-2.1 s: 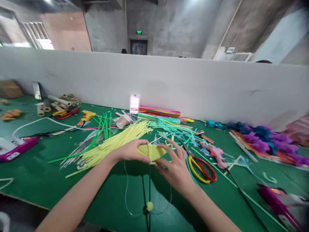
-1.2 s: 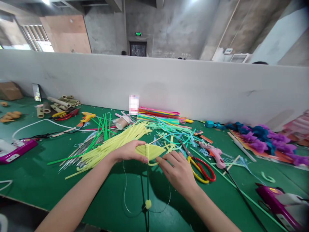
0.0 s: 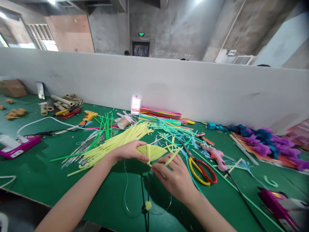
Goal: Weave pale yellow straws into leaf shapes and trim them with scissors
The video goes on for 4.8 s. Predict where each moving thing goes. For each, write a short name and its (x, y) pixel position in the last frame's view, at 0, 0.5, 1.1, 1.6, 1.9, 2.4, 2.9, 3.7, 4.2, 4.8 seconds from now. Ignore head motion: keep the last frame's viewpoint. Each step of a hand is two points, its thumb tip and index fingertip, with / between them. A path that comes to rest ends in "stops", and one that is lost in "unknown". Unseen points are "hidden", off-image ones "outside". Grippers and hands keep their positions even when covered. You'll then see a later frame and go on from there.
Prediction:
pale yellow woven leaf on a wire stem: (151, 152) (152, 152) (153, 150) (153, 150) (153, 152) (148, 155) (147, 156) stops
left hand: (149, 162)/(152, 153) (150, 164)/(153, 152) (151, 162)/(158, 141) (152, 161)/(157, 142) (151, 163)/(157, 144) (149, 166)/(151, 149) (149, 168)/(150, 156) stops
right hand: (156, 168)/(154, 167) (158, 163)/(157, 164) (160, 159)/(160, 161) (160, 160)/(160, 161) (159, 160)/(160, 161) (159, 161)/(161, 159) (165, 156)/(166, 155) (152, 170)/(152, 168) (158, 162)/(158, 166) (190, 142)/(191, 141)

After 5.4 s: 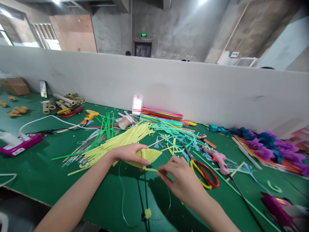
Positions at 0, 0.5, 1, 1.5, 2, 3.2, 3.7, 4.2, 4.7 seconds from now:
left hand: (149, 166)/(152, 159) (148, 166)/(152, 158) (147, 166)/(151, 156) (143, 174)/(152, 157) (145, 175)/(150, 161) (145, 174)/(150, 161) (146, 174)/(154, 158) (145, 174)/(156, 157) (148, 169)/(154, 160)
right hand: (160, 173)/(159, 175) (167, 158)/(164, 158) (159, 166)/(158, 166) (149, 173)/(148, 174) (159, 175)/(157, 179) (160, 165)/(161, 166) (160, 164)/(160, 166) (151, 169)/(149, 170) (153, 167)/(154, 169)

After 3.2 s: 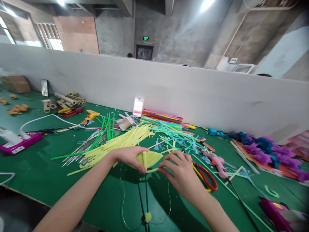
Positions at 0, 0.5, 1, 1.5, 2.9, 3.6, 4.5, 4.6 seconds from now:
left hand: (146, 176)/(150, 163) (147, 176)/(154, 160) (146, 175)/(156, 159) (149, 170)/(155, 162) (150, 171)/(156, 162) (156, 175)/(159, 165) (157, 174)/(162, 167) (157, 174)/(163, 166)
right hand: (161, 167)/(161, 168) (160, 166)/(160, 168) (152, 170)/(150, 171) (153, 169)/(154, 171) (167, 155)/(166, 157) (172, 156)/(171, 157) (171, 162)/(171, 165) (172, 163)/(171, 164)

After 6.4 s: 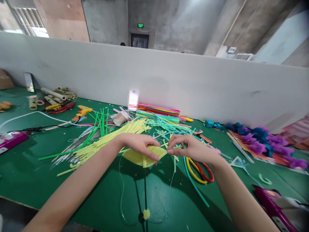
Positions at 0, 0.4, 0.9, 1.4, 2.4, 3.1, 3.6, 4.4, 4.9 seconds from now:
pale yellow woven leaf on a wire stem: (145, 156) (145, 156) (146, 158) (146, 158) (144, 157) (142, 158) (127, 157) (135, 161) (138, 160)
left hand: (161, 162)/(160, 161) (167, 157)/(166, 155) (168, 158)/(166, 154) (170, 158)/(169, 157) (169, 157)/(165, 157) (168, 159)/(166, 160) (146, 149)/(144, 152) (139, 167)/(151, 150) (141, 166)/(154, 152)
right hand: (169, 152)/(169, 154) (171, 152)/(169, 154) (174, 154)/(173, 155) (173, 153)/(172, 155) (170, 151)/(170, 153) (167, 153)/(161, 155) (162, 148)/(161, 147) (144, 169)/(142, 169) (145, 169)/(144, 170)

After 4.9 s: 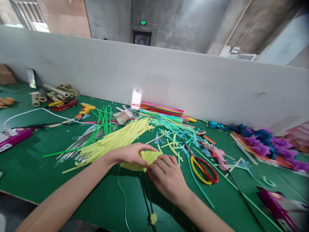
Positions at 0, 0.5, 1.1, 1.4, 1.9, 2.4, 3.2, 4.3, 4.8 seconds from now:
pale yellow woven leaf on a wire stem: (144, 160) (143, 161) (143, 161) (142, 161) (140, 136) (145, 150) (146, 152) (145, 151) (142, 149)
left hand: (147, 166)/(160, 152) (147, 167)/(158, 152) (147, 167)/(158, 153) (146, 168)/(158, 154) (142, 142)/(144, 136) (145, 146)/(147, 144) (153, 148)/(152, 145) (153, 146)/(151, 143) (153, 145)/(149, 140)
right hand: (151, 169)/(150, 170) (153, 170)/(151, 170) (151, 169)/(150, 171) (150, 169)/(151, 171) (183, 141)/(178, 148) (162, 154)/(159, 147) (165, 151)/(164, 148) (157, 159)/(151, 150) (153, 161)/(148, 150)

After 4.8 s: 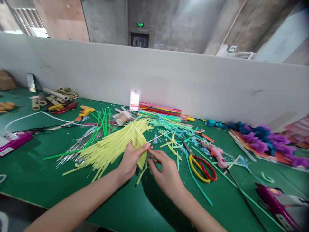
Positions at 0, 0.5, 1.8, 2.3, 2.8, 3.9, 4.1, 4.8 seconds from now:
pale yellow woven leaf on a wire stem: (140, 148) (144, 151) (145, 155) (145, 155) (145, 153) (146, 153) (146, 153) (147, 149)
left hand: (150, 144)/(147, 140) (146, 139)/(148, 142) (150, 171)/(151, 155) (149, 174)/(152, 161) (149, 171)/(149, 161) (150, 169)/(151, 159) (150, 169)/(151, 160) (149, 160)/(149, 153)
right hand: (151, 160)/(146, 149) (151, 156)/(151, 154) (151, 160)/(153, 154) (151, 161)/(153, 155) (156, 165)/(154, 165) (148, 167)/(151, 173) (149, 166)/(152, 173) (159, 153)/(158, 158)

